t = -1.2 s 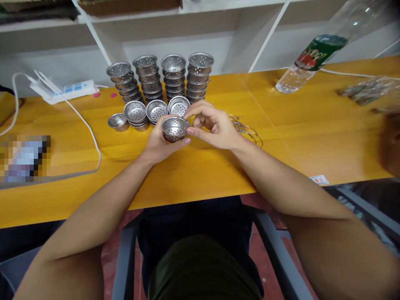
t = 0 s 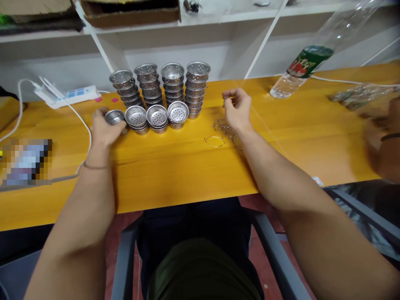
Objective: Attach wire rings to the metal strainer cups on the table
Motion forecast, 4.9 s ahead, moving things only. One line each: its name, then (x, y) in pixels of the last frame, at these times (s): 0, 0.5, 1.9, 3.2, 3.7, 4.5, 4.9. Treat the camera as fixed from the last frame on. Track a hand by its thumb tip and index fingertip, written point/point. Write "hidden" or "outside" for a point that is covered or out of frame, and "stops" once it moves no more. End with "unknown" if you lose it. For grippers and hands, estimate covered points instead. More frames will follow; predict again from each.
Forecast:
perforated steel strainer cup: (106, 110) (115, 118) stops
stack of steel strainer cups: (196, 89) (196, 89) hidden (193, 120) (190, 127) (160, 121) (164, 114)

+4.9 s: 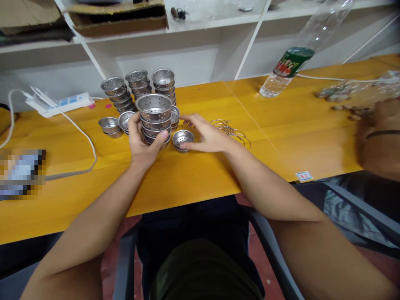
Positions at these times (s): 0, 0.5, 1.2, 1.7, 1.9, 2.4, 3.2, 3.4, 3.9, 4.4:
stack of steel strainer cups: (156, 119) (190, 112) (189, 96) stops
perforated steel strainer cup: (183, 144) (183, 144) (182, 144) (180, 145) (178, 146) (174, 140) (175, 137) (176, 139) (175, 136) (171, 141)
perforated steel strainer cup: (183, 139) (183, 139) (183, 139) (184, 139) (183, 140) (199, 119) (194, 121) stops
left hand: (166, 137)/(146, 113) (186, 153)/(161, 114) (182, 153)/(169, 141) (184, 153)/(178, 136) (187, 155)/(178, 135) (184, 149)/(174, 130) (181, 151)/(173, 129) (183, 151)/(173, 129) (184, 150)/(172, 129) (186, 153)/(173, 133)
right hand: (179, 150)/(176, 123) (181, 133)/(190, 90) (180, 102)/(189, 87) (177, 153)/(177, 137) (178, 147)/(177, 136) (190, 127)/(191, 108) (213, 139)/(209, 142) (214, 139)/(211, 141) (212, 142)/(211, 141) (212, 141)/(210, 136)

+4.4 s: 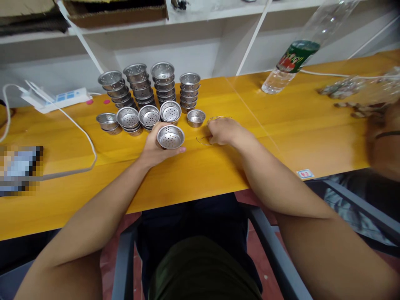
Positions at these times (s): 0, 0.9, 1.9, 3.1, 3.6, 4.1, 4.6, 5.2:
perforated steel strainer cup: (171, 137) (171, 135) (178, 136) (179, 137) (179, 136) (179, 141) (174, 141) (173, 140)
thin wire ring: hidden (196, 129) (184, 127) (184, 129) (184, 129) (181, 134) (180, 140) (179, 139)
left hand: (186, 150)/(173, 130) (184, 152)/(170, 127) (186, 151)/(175, 130) (188, 151)/(176, 131) (188, 150)/(176, 131) (194, 157)/(181, 129) (191, 153)/(178, 134) (187, 149)/(178, 135)
right hand: (213, 139)/(210, 133) (191, 132)/(194, 125) (184, 132)/(181, 129) (179, 131)/(179, 133) (178, 129)/(179, 133) (181, 136)/(179, 137) (179, 150)/(185, 139) (175, 150)/(184, 140)

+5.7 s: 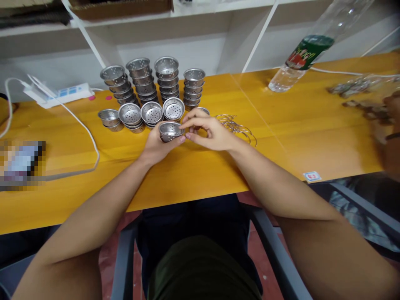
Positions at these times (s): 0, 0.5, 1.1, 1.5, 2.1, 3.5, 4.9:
perforated steel strainer cup: (171, 131) (212, 84) (214, 102) stops
perforated steel strainer cup: (201, 112) (201, 112) (201, 112) (201, 112) (183, 138) (175, 132) (174, 138)
thin wire ring: hidden hidden hidden hidden hidden (189, 125) (181, 136)
left hand: (187, 139)/(176, 128) (187, 147)/(179, 127) (186, 147)/(180, 130) (186, 147)/(182, 131) (192, 153)/(184, 129) (190, 148)/(177, 123) (190, 142)/(178, 142)
right hand: (185, 136)/(179, 131) (209, 102)/(211, 98) (211, 108)/(214, 107) (212, 113)/(209, 109) (196, 145)/(192, 140) (187, 125)/(188, 124) (182, 141)/(183, 137)

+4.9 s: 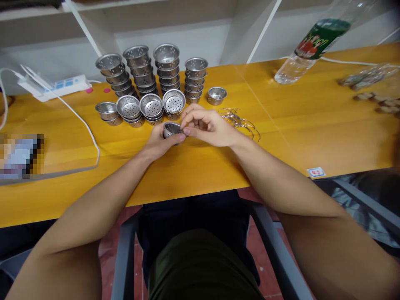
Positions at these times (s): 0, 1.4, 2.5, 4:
stack of steel strainer cups: (195, 80) (195, 80) (195, 80) (204, 71)
perforated steel strainer cup: (173, 132) (179, 134) (222, 84) hidden
left hand: (190, 136)/(178, 136) (194, 148)/(183, 135) (186, 140)/(182, 125) (185, 140)/(182, 128)
right hand: (182, 134)/(183, 131) (182, 139)/(187, 135) (221, 84)/(227, 88) (174, 93)/(185, 51)

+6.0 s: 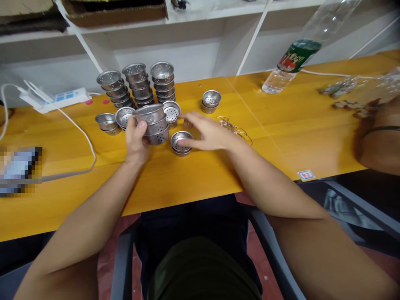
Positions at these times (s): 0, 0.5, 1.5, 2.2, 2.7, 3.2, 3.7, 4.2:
stack of steel strainer cups: (153, 123) (186, 114) (188, 100) stops
perforated steel strainer cup: (182, 148) (182, 148) (182, 148) (174, 147) (174, 146) (172, 147) (160, 129) (166, 131)
perforated steel strainer cup: (182, 141) (182, 141) (182, 141) (181, 138) (181, 138) (182, 139) (190, 142) (185, 151)
left hand: (162, 112)/(165, 95) (159, 132)/(157, 114) (181, 147)/(171, 132) (190, 157)/(181, 138) (188, 156)/(184, 140) (187, 160)/(186, 144) (172, 140)/(160, 120) (179, 146)/(163, 121)
right hand: (177, 144)/(173, 120) (179, 132)/(180, 92) (176, 100)/(185, 82) (175, 148)/(176, 134) (179, 152)/(176, 135) (181, 155)/(174, 134) (188, 154)/(183, 137) (201, 125)/(198, 127)

